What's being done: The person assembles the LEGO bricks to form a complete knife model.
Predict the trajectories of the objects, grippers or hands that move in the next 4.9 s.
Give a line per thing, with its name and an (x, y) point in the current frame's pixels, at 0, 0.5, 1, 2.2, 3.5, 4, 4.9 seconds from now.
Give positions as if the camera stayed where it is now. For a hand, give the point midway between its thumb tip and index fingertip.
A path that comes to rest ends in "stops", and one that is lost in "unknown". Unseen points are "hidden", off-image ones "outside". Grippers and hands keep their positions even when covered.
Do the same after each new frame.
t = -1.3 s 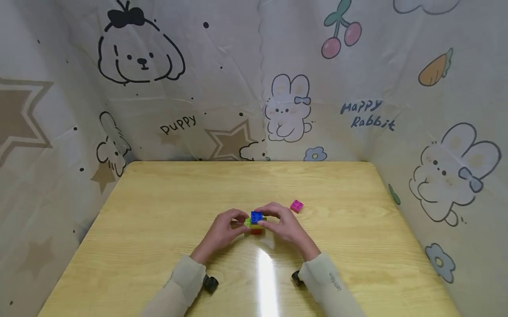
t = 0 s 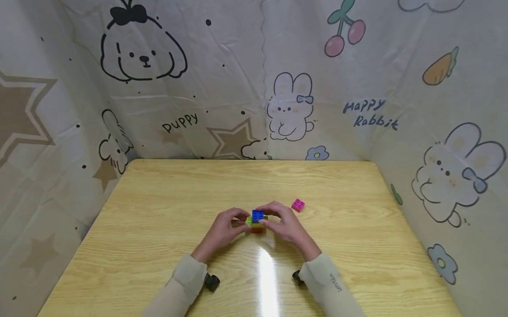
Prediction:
right hand: (257, 214) (257, 214) (257, 213) (294, 196) (298, 206) (298, 205) (287, 204)

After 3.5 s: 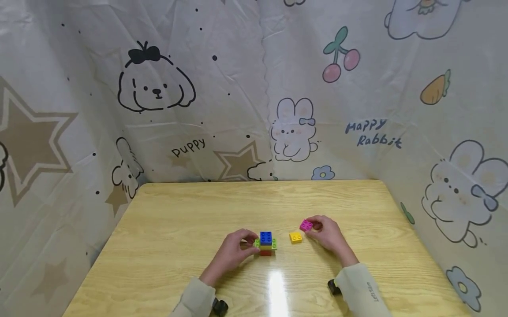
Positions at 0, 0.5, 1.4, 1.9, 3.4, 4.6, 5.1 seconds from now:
pink LEGO brick: (306, 225) (307, 226) (295, 224) (281, 228) (267, 234) stops
right hand: (305, 224) (305, 224) (294, 223) (278, 226) (265, 232) stops

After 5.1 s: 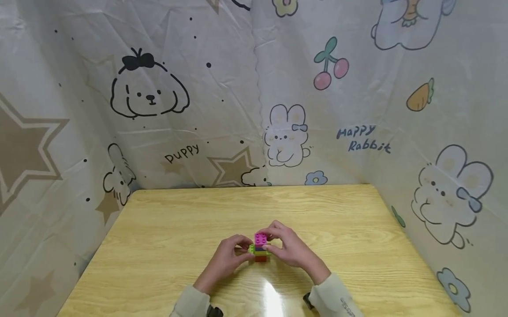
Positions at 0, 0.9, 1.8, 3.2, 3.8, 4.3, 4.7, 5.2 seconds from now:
yellow sloped LEGO brick: (289, 241) (289, 241) (289, 241) (286, 237) (280, 230) (266, 232) (263, 234) (261, 234)
right hand: (260, 238) (269, 230) (287, 237) (284, 237) (277, 229) (264, 231) (260, 233) (258, 235)

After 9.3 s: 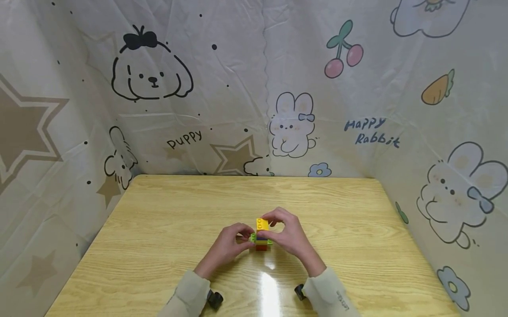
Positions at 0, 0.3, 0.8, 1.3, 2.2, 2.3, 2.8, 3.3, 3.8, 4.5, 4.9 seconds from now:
red, green and yellow LEGO knife handle: (261, 244) (261, 244) (261, 244) (261, 244) (260, 244) (260, 244) (261, 244) (261, 243) (262, 242) (261, 235) (262, 232)
blue LEGO brick: (261, 238) (261, 238) (261, 238) (261, 238) (261, 238) (261, 238) (261, 238) (262, 238) (263, 234) (262, 220) (261, 216)
pink LEGO brick: (260, 233) (260, 233) (260, 233) (260, 233) (260, 233) (260, 233) (260, 233) (262, 234) (263, 229) (262, 214) (261, 210)
yellow sloped LEGO brick: (263, 225) (262, 224) (262, 224) (262, 224) (263, 225) (262, 225) (262, 224) (263, 226) (263, 220) (262, 206) (261, 202)
right hand: (258, 225) (258, 225) (259, 225) (258, 225) (260, 226) (259, 227) (265, 226) (268, 236) (268, 233) (267, 224) (267, 222)

